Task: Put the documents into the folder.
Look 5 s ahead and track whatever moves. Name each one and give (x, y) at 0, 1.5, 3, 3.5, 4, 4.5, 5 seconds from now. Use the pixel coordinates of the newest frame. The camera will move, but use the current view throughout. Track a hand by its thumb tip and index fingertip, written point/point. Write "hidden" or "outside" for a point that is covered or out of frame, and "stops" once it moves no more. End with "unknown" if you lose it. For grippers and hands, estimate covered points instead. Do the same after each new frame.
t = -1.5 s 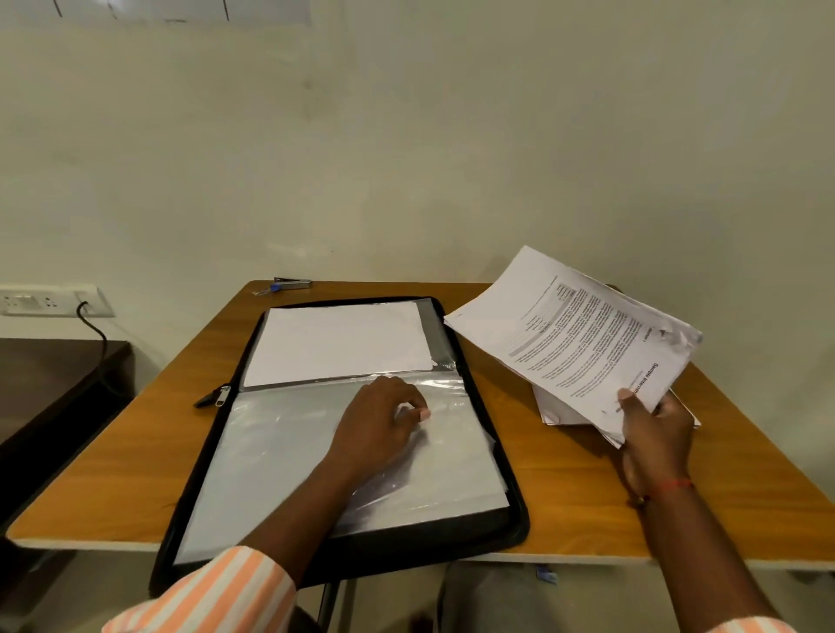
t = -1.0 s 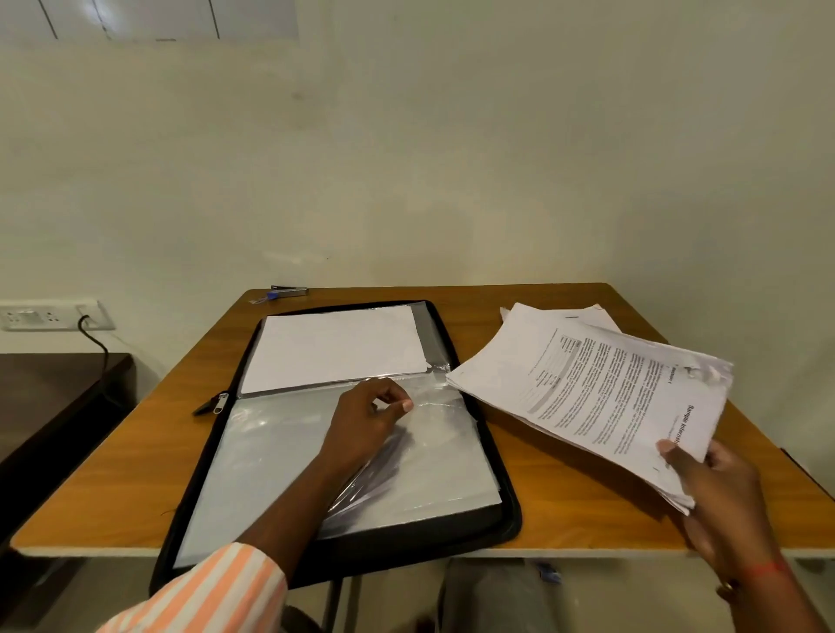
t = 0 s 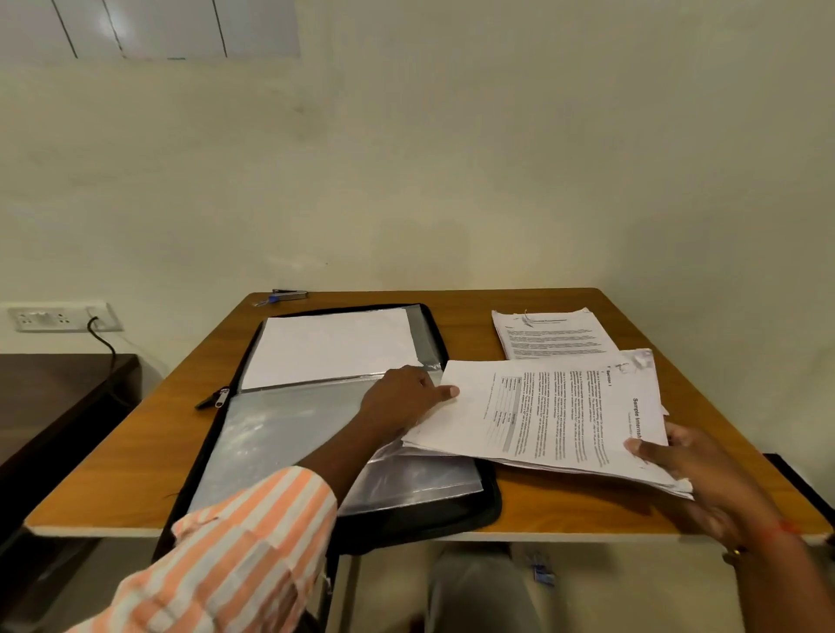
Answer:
stapled printed document: (548, 415) (534, 402) (343, 439) (316, 443) (318, 444) (314, 441) (314, 415)
clear plastic sleeve: (339, 450) (346, 444) (344, 446) (336, 446) (338, 446) (336, 444) (329, 414)
left hand: (457, 388)/(430, 400) (437, 365)/(430, 378) (444, 434)/(428, 400) (441, 432)/(432, 418) (427, 484)/(421, 443) (405, 444)/(407, 446) (412, 420)/(408, 409)
right hand: (623, 448)/(617, 423) (609, 390)/(604, 391) (457, 411)/(444, 416) (437, 416)/(427, 423) (445, 404)/(438, 407) (475, 410)/(459, 393) (426, 399)/(427, 392)

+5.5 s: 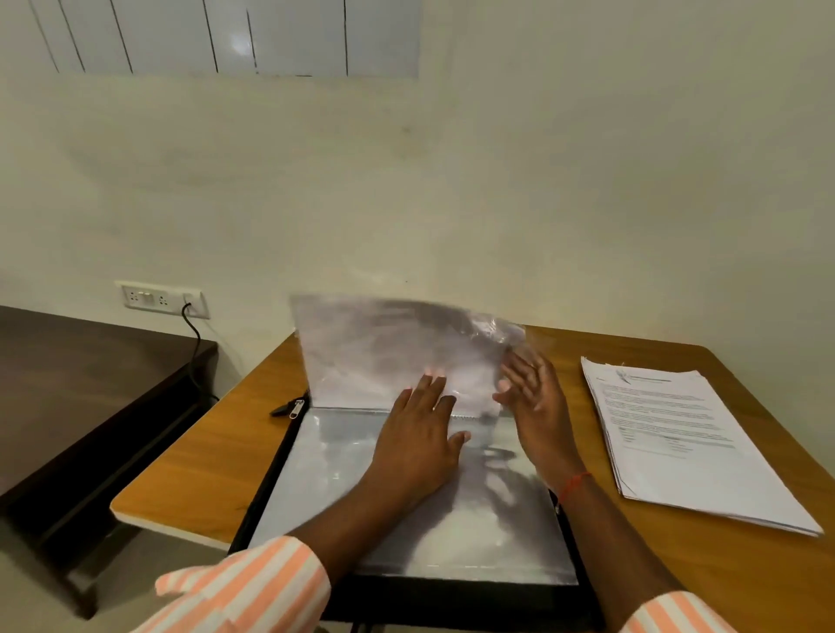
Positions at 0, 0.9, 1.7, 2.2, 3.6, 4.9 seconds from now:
stapled document with torn top: (678, 433) (678, 433) (678, 433) (678, 433) (680, 449) (672, 326)
clear plastic sleeve: (415, 496) (415, 496) (416, 484) (413, 487) (416, 490) (473, 494)
left hand: (469, 427)/(454, 391) (463, 422)/(456, 394) (463, 423)/(461, 430) (485, 428)/(480, 426) (571, 457)/(562, 447) (577, 202)/(578, 203)
right hand: (499, 383)/(517, 347) (465, 419)/(465, 397) (518, 443)/(521, 425) (531, 460)/(536, 441) (702, 499)/(731, 494) (727, 359)/(735, 341)

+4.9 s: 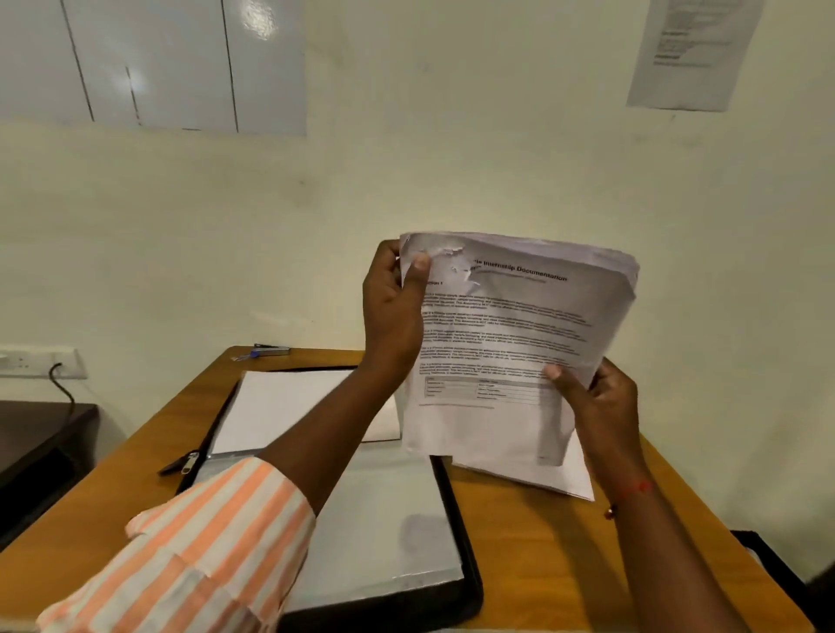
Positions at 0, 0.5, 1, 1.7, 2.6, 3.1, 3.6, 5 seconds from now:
stapled document with torn top: (509, 346) (455, 401) (390, 481) (519, 422) (554, 472) (538, 488) (533, 473) (518, 472)
clear plastic sleeve: (352, 516) (352, 516) (352, 516) (300, 528) (306, 529) (308, 527) (325, 525) (314, 520)
left hand: (421, 252)/(424, 253) (401, 378)/(394, 362) (388, 409)/(394, 403) (418, 497)/(407, 485) (387, 459)/(389, 465) (405, 467)/(407, 472) (394, 425)/(395, 432) (421, 495)/(416, 468)
right hand: (550, 368)/(555, 354) (480, 444)/(489, 427) (515, 408)/(494, 410) (573, 463)/(581, 446) (622, 515)/(626, 493) (618, 524)/(610, 505) (620, 516)/(606, 500) (586, 460)/(577, 450)

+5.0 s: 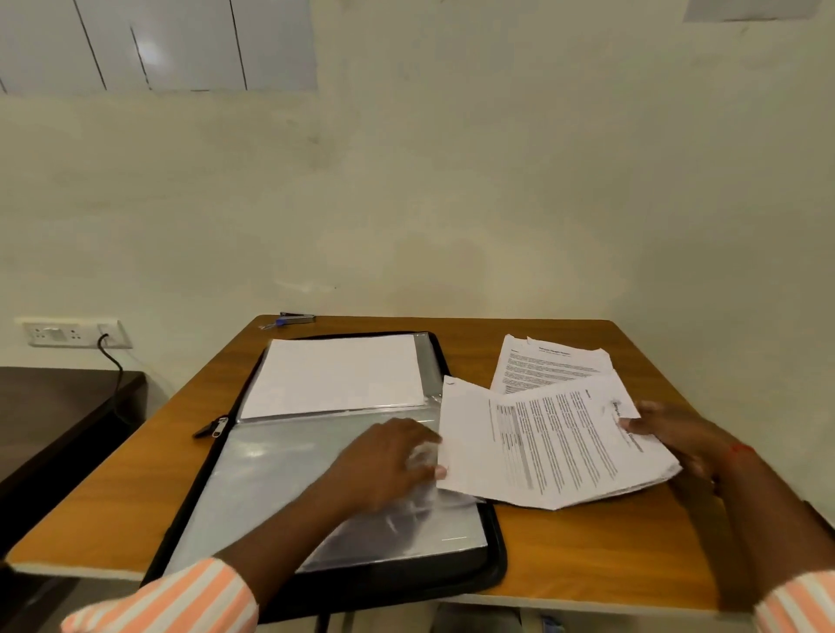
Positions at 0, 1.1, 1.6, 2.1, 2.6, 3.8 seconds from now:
stapled document with torn top: (548, 440) (567, 440) (568, 422) (561, 411) (554, 458) (364, 476)
clear plastic sleeve: (333, 486) (343, 486) (358, 486) (357, 483) (334, 485) (338, 490)
left hand: (444, 463)/(439, 435) (428, 435)/(452, 445) (423, 392)/(434, 394) (425, 378)/(436, 381) (450, 445)/(446, 423) (437, 488)/(424, 449)
right hand: (622, 429)/(612, 419) (648, 435)/(638, 412) (638, 429)/(631, 412) (627, 422)/(625, 411) (622, 427)/(618, 426) (475, 448)/(474, 455)

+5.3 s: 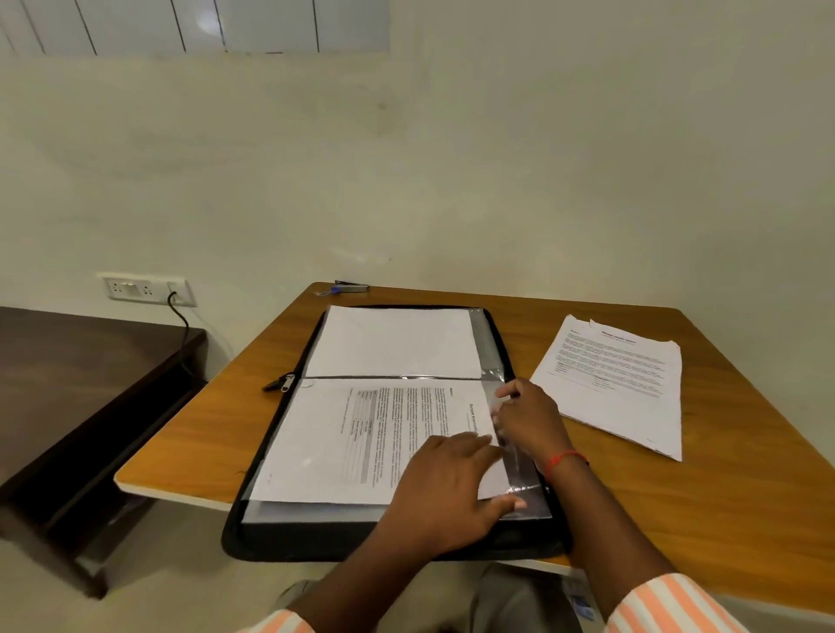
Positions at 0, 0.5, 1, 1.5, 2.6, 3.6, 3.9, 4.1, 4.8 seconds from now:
stapled document with torn top: (385, 437) (378, 439) (382, 401) (392, 343) stops
Sample Health Report document: (616, 377) (616, 377) (616, 377) (616, 377) (627, 379) (703, 403) (723, 373) (717, 372) (619, 441)
clear plastic sleeve: (395, 444) (395, 444) (395, 397) (401, 344) stops
left hand: (522, 493)/(506, 442) (497, 470)/(496, 461) (522, 421)/(524, 399) (459, 388)/(442, 358) (462, 394)/(456, 385) (605, 385)/(609, 378) (610, 345)/(608, 323) (614, 369)/(607, 348) (540, 396)/(554, 379)
right hand: (507, 405)/(498, 397) (526, 419)/(503, 405) (489, 364)/(490, 364) (468, 366)/(479, 333) (541, 391)/(559, 385) (734, 441)/(731, 439) (749, 378)/(761, 354) (720, 396)/(740, 378) (778, 384)/(756, 364)

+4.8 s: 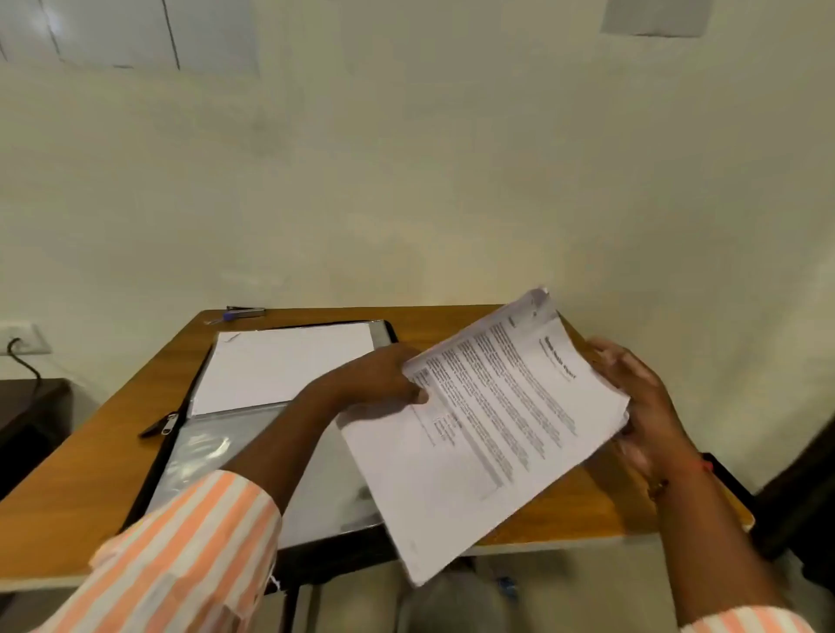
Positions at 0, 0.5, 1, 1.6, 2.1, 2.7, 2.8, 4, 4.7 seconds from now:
Sample Health Report document: (480, 424) (526, 349) (516, 368) (540, 393) (552, 405) (547, 416) (546, 419) (508, 416) (498, 407)
left hand: (426, 396)/(437, 379) (399, 400)/(390, 379) (381, 427)/(380, 424) (383, 419)/(389, 427) (390, 425)/(397, 429) (392, 422)/(396, 426) (388, 420)/(394, 425) (403, 412)/(397, 424) (387, 390)/(393, 401)
right hand: (600, 357)/(587, 343) (575, 407)/(579, 391) (570, 412)/(572, 393) (600, 439)/(600, 420) (626, 443)/(625, 424) (620, 448)/(617, 430) (620, 450)/(617, 433) (586, 421)/(581, 407) (575, 421)/(565, 410)

